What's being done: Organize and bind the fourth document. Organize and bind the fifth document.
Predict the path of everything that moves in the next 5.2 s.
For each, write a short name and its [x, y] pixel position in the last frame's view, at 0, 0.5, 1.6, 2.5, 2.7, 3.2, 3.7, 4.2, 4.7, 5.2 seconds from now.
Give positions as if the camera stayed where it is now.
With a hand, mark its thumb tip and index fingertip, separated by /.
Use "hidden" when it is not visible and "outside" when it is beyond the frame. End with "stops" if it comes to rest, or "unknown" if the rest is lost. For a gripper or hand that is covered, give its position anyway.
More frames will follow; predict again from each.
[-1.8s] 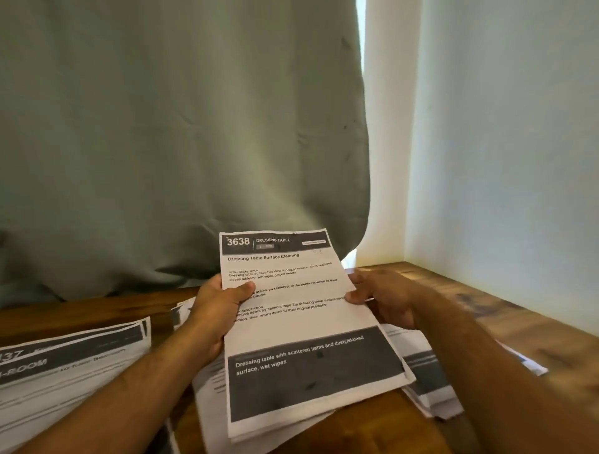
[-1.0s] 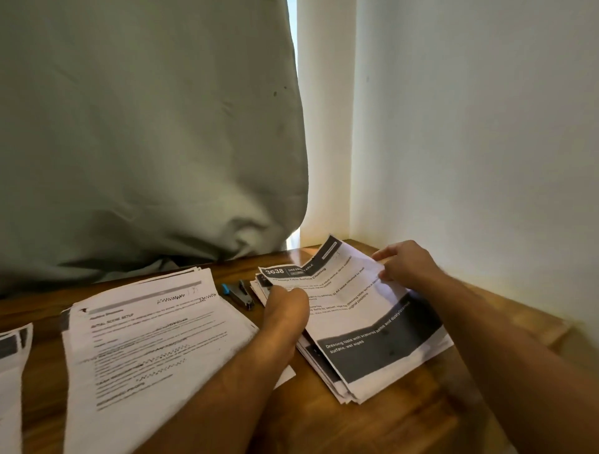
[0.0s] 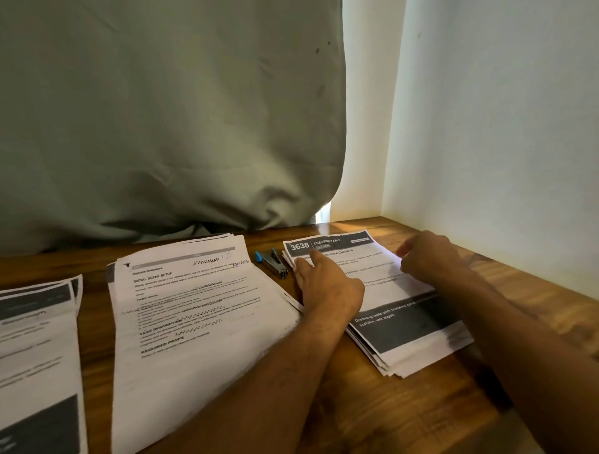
printed document headed 3638: [374, 292] [321, 266] stops
printed sheet headed Multi-Room: [36, 365] [36, 365] outside outside outside outside outside outside outside outside
left hand: [349, 280]/[317, 249] [237, 256]/[223, 216] outside outside outside outside outside outside outside unknown
right hand: [407, 263]/[401, 256] [274, 246]/[263, 237] [6, 336]/[30, 290] [10, 337]/outside outside outside outside outside outside outside

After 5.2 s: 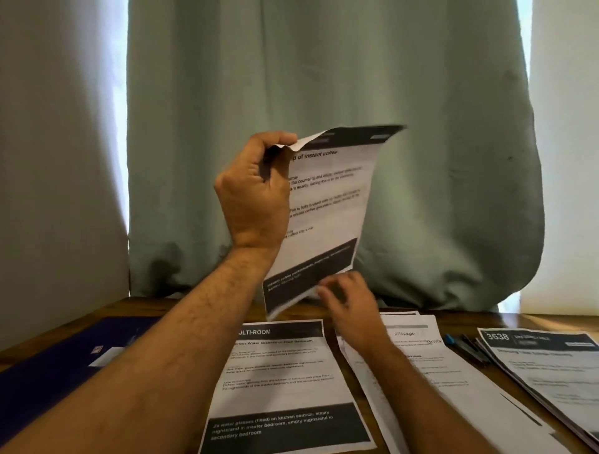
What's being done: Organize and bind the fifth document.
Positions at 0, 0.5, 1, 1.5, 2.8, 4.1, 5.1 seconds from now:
printed sheet headed 2437 Kitchen: [318, 215] [355, 329] [380, 391] [415, 411] [413, 418] stops
white printed sheet with handwriting: [445, 388] [445, 388] [445, 388] hidden [380, 326] [354, 357] [353, 367]
left hand: [280, 141]/[283, 136] [308, 280]/[303, 284] [338, 330]/[338, 319] [347, 337]/[352, 332] [351, 318]/[349, 316] [354, 326]/[336, 308] [359, 323]/[348, 311]
right hand: [318, 288]/[318, 281] [386, 294]/[401, 275] [366, 320]/[360, 287] [402, 313]/[395, 315] [404, 350]/[387, 349] [403, 350]/[390, 344] [409, 350]/[396, 347]

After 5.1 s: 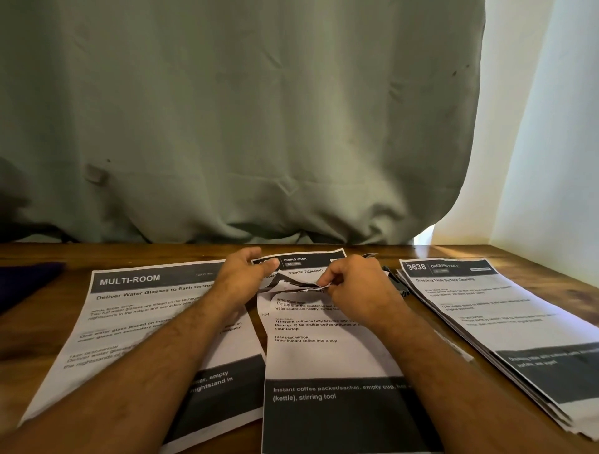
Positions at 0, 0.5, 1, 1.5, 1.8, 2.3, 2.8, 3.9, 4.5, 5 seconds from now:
printed sheet headed 2437 Kitchen: [332, 356] [329, 360] [328, 355] [322, 349] [326, 337] [343, 295] [307, 282] [272, 341] [263, 340] [271, 342]
printed sheet headed 1226 Dining Area: [301, 264] [305, 249] [303, 238] [292, 179] [306, 125] [251, 155] [198, 258] [196, 332] [202, 227] hidden
white printed sheet with handwriting: [267, 311] [263, 313] [261, 307] [268, 291] [386, 336] stops
left hand: [276, 262]/[264, 249] [268, 257]/[271, 250] [263, 240]/[267, 233] [242, 127]/[248, 110] [233, 40]/[237, 22] [153, 68]/[157, 42] [195, 210]/[201, 195] [192, 258]/[200, 253] [210, 266]/[220, 257] [165, 264]/[168, 247]
right hand: [329, 287]/[316, 285] [324, 282]/[312, 280] [317, 272]/[309, 267] [315, 275]/[308, 269] [325, 252]/[317, 243] [360, 162]/[337, 156] [271, 123]/[258, 113] [240, 242]/[246, 240] [234, 239]/[238, 225] [248, 248]/[244, 245]

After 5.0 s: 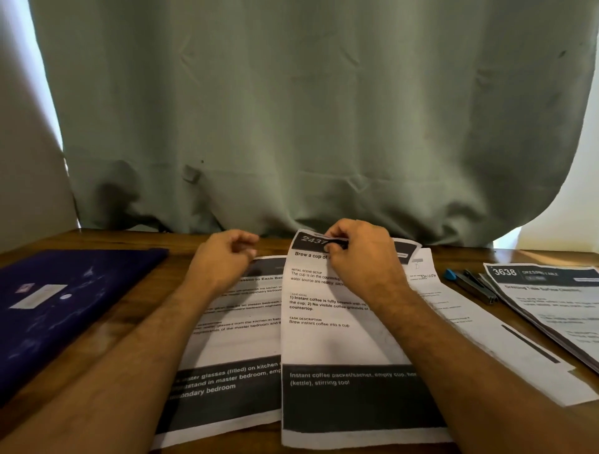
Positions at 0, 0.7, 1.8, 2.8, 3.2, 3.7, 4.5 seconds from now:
printed sheet headed 2437 Kitchen: [351, 332] [368, 340] [348, 332] [296, 316] [272, 318] [272, 320] [270, 313]
printed sheet headed Multi-Room: [239, 337] [251, 331] [249, 327] [213, 343] [191, 332] hidden hidden
left hand: [252, 253]/[254, 238] [207, 245]/[195, 229] [209, 235]/[211, 228] [213, 228]/[219, 232] [201, 228]/[216, 229] [233, 239]/[240, 235] [235, 249]/[236, 246]
right hand: [328, 241]/[324, 238] [362, 236]/[366, 235] [313, 254]/[305, 241] [241, 227]/[239, 211] [232, 225]/[230, 214] [245, 228]/[239, 214] [258, 220]/[255, 220]

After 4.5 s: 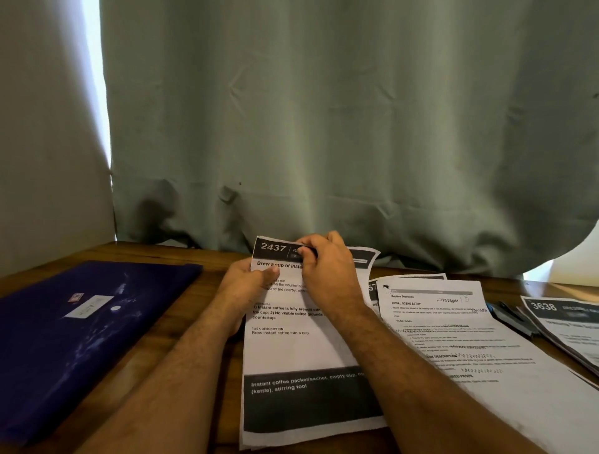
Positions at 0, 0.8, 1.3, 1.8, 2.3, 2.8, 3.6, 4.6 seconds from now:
printed sheet headed 2437 Kitchen: [311, 335] [352, 268] [403, 225] [473, 321] [465, 367] [459, 383] [462, 391] [454, 391]
white printed sheet with handwriting: [463, 356] [463, 356] [463, 356] [463, 356] [405, 300] [441, 288] [444, 290] [409, 299]
right hand: [302, 242]/[298, 242] [355, 145]/[343, 146] [466, 101]/[448, 105] [466, 210]/[458, 217] [439, 286]/[439, 288] [441, 300]/[433, 302] [437, 306]/[429, 258] [428, 297]/[413, 292]

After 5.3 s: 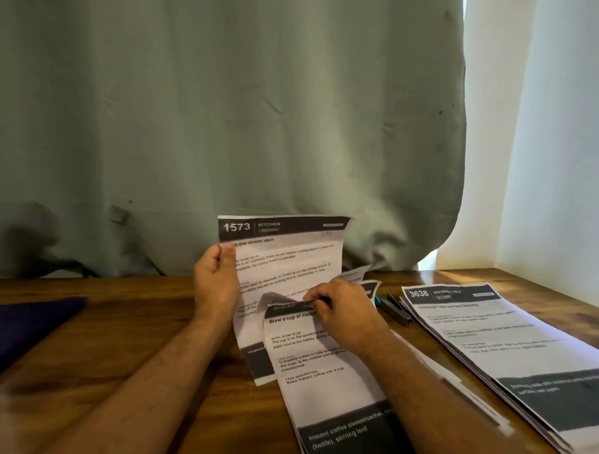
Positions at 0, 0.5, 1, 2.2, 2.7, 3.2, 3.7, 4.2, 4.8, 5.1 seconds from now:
printed sheet headed 2437 Kitchen: [332, 379] [319, 361] [335, 346] [320, 317] [272, 339] [267, 358] [267, 355] [262, 355] [268, 356] [321, 331]
printed sheet headed 1573 Kitchen: [279, 273] [264, 184] [256, 126] [232, 331] [206, 359] [201, 265] hidden hidden hidden hidden
white printed sheet with handwriting: [354, 277] [372, 351] [372, 351] [372, 351] [372, 351] [372, 351] [372, 351] [372, 351] [372, 351] hidden
left hand: [227, 241]/[240, 247] [172, 118]/[194, 130] [112, 22]/[144, 36] [193, 284]/[204, 282] [194, 269]/[216, 275] [187, 255]/[234, 270] [223, 270]/[229, 274] [221, 271]/[227, 273] [223, 263]/[234, 276] [233, 268]/[262, 291]
right hand: [312, 299]/[303, 297] [309, 296]/[303, 269] [337, 240]/[329, 228] [268, 206]/[273, 211] [236, 249]/[245, 236] [241, 256]/[251, 252] [238, 256]/[245, 249] [243, 259]/[241, 239] [243, 259]/[239, 249] [278, 232]/[272, 226]

